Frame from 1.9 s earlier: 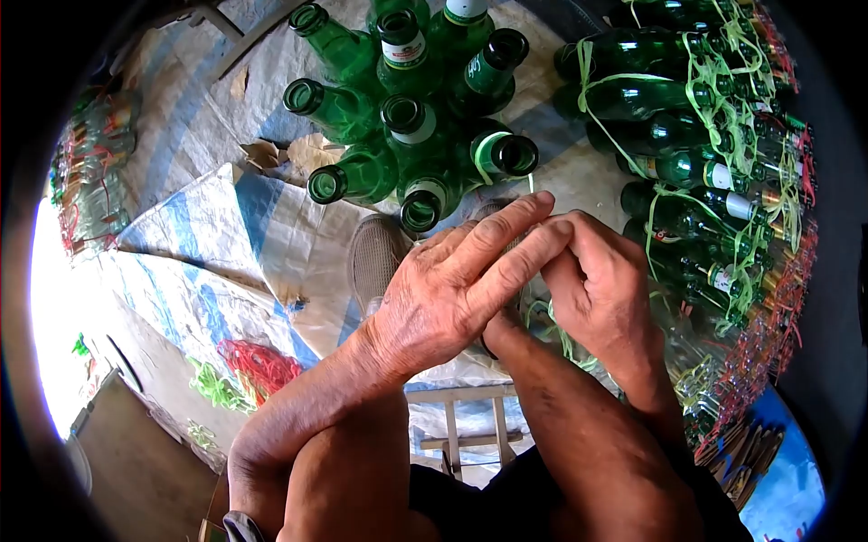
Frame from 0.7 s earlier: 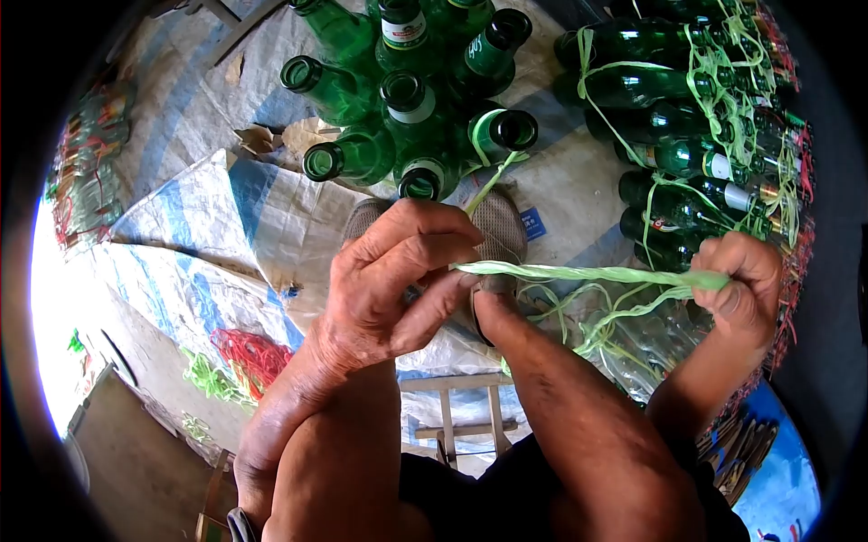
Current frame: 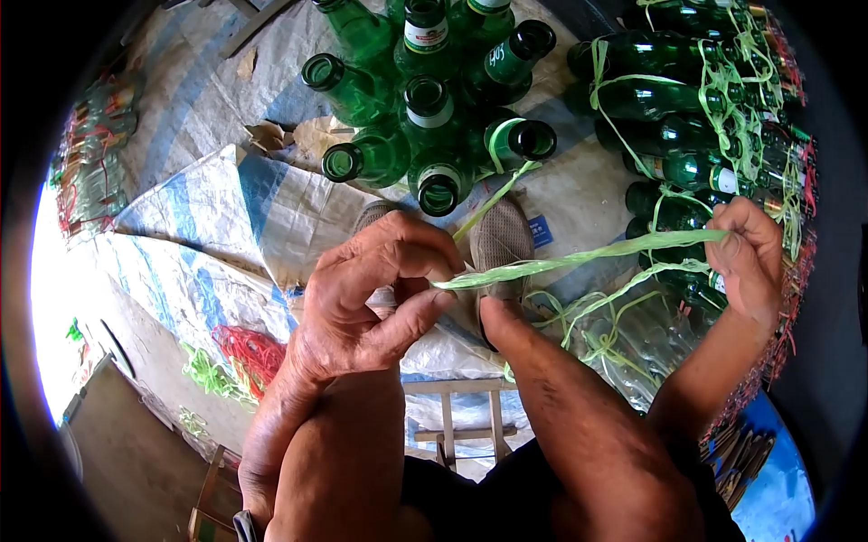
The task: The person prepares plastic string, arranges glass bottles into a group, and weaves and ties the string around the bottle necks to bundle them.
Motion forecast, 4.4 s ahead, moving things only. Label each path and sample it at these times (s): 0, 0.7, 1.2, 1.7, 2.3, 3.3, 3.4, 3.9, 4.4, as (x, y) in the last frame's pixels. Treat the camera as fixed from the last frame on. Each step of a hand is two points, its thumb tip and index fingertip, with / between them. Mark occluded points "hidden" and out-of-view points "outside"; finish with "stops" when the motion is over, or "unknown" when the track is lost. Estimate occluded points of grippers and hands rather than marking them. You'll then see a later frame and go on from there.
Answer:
light green plastic string: (576, 257) (503, 101) (318, 64) (295, 75) (311, 51) (314, 93) (314, 97) (320, 116) (321, 112)
left hand: (445, 292)/(446, 277) (380, 280)/(389, 266) (319, 239)/(336, 229) (303, 211)/(321, 195) (315, 187)/(331, 183) (325, 178)/(338, 179) (343, 191)/(356, 195) (482, 284)/(487, 193) (497, 257)/(489, 163)
right hand: (728, 238)/(722, 235) (654, 15)/(646, 6) outside outside outside outside outside (555, 15)/(551, 26) (556, 47)/(552, 55)

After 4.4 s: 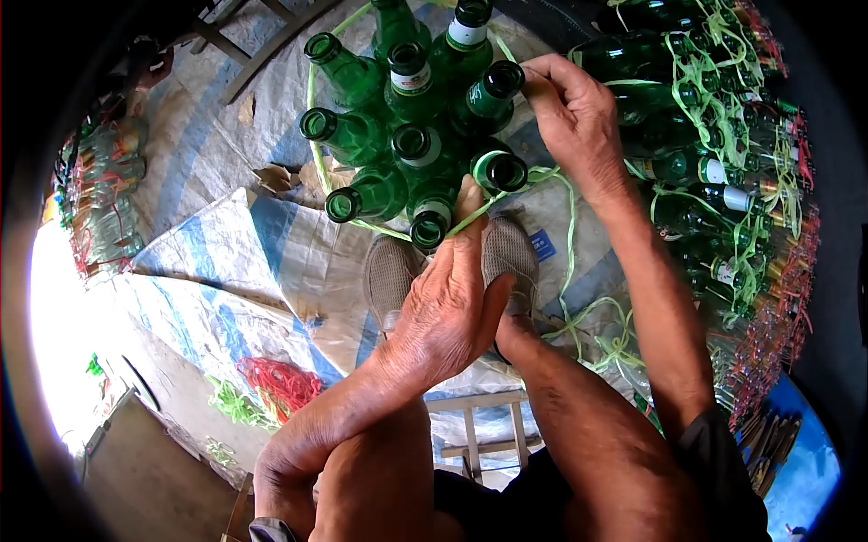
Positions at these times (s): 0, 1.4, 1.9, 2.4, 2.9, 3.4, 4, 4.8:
light green plastic string: (320, 163) (520, 66) (523, 58) (526, 61) (540, 142) (518, 174) (506, 151) (443, 230)
left hand: (493, 277)/(474, 194) (494, 198)/(477, 150) (492, 201)/(475, 154) (485, 195)/(474, 152) (489, 199)/(474, 156) (496, 199)/(472, 153) (499, 208)/(488, 159) (482, 200)/(485, 188)
right hand: (522, 74)/(521, 82) (548, 108)/(553, 121) (548, 114)/(545, 123) (549, 125)/(547, 125) (552, 202)/(552, 187) (522, 256)/(519, 242) (478, 257)/(480, 253) (459, 184)/(478, 169)

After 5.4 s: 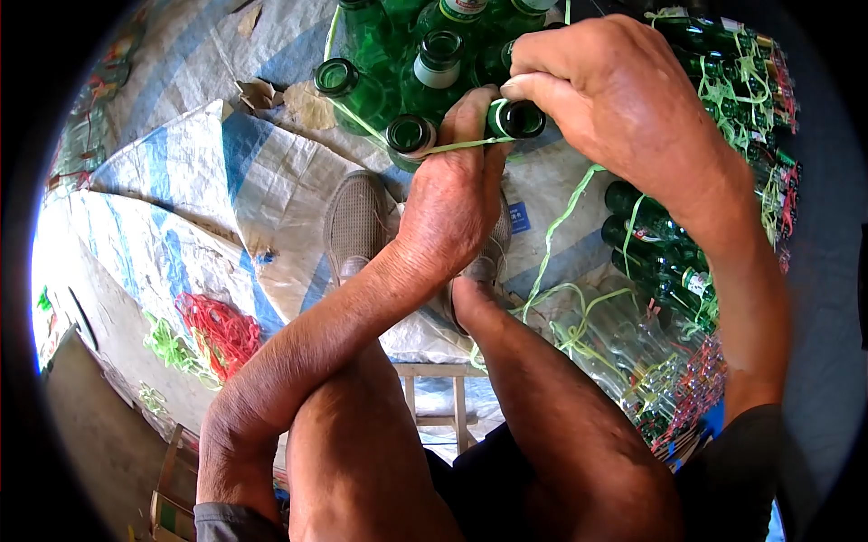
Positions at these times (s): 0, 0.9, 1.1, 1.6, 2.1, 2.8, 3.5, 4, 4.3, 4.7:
light green plastic string: (468, 144) (547, 99) (549, 97) (517, 167) (509, 159) (485, 157) (446, 152) (441, 153) (440, 151) (443, 139)
left hand: (500, 148)/(493, 97) (492, 160)/(480, 91) (488, 177)/(479, 102) (487, 190)/(491, 163) (497, 178)/(502, 198) (458, 179)/(453, 195) (432, 161)/(421, 193) (432, 160)/(426, 183) (433, 167)/(437, 179) (439, 164)/(451, 189)
right hand: (526, 85)/(546, 80) (545, 152)/(544, 149) (540, 161)/(539, 158) (505, 215)/(498, 220) (455, 267)/(457, 280) (529, 240)/(522, 219) (489, 133)/(477, 125) (474, 123)/(465, 116) (472, 118)/(459, 110) (467, 118)/(458, 103)

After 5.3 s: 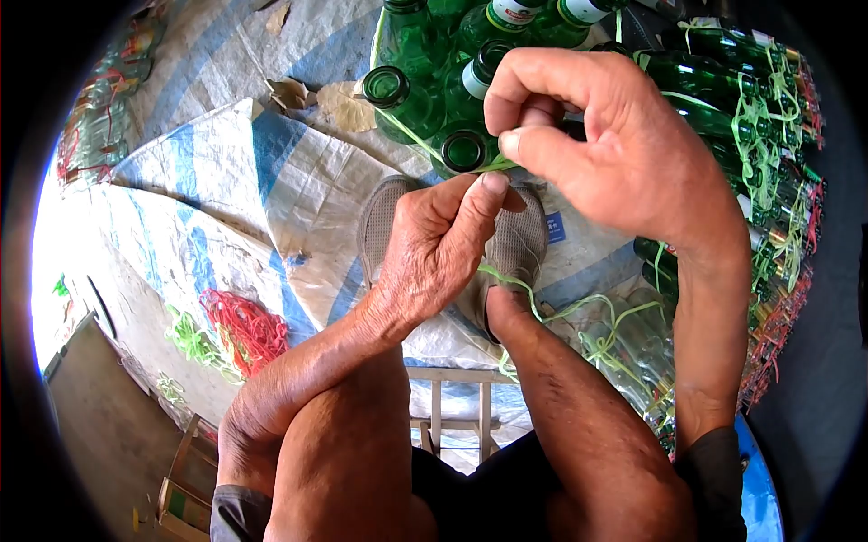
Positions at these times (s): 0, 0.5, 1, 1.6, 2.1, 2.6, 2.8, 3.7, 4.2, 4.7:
light green plastic string: (499, 163) (502, 136) (504, 121) (527, 124) (522, 110) (517, 107) (516, 109) (513, 121) (505, 138) (495, 136)
left hand: (499, 178)/(511, 211) (508, 172)/(530, 214) (510, 170)/(532, 218) (512, 170)/(538, 216) (509, 171)/(536, 216) (510, 170)/(536, 217) (509, 169)/(535, 217) (515, 170)/(538, 218) (509, 175)/(528, 221) (481, 189)/(505, 216)
right hand: (527, 142)/(523, 133) (519, 91)/(502, 72) (536, 75)/(524, 48) (586, 72)/(576, 34) (578, 70)/(557, 13) (569, 65)/(532, 7) (569, 66)/(535, 10) (507, 53)/(487, 10) (488, 63)/(467, 41) (492, 64)/(476, 43)

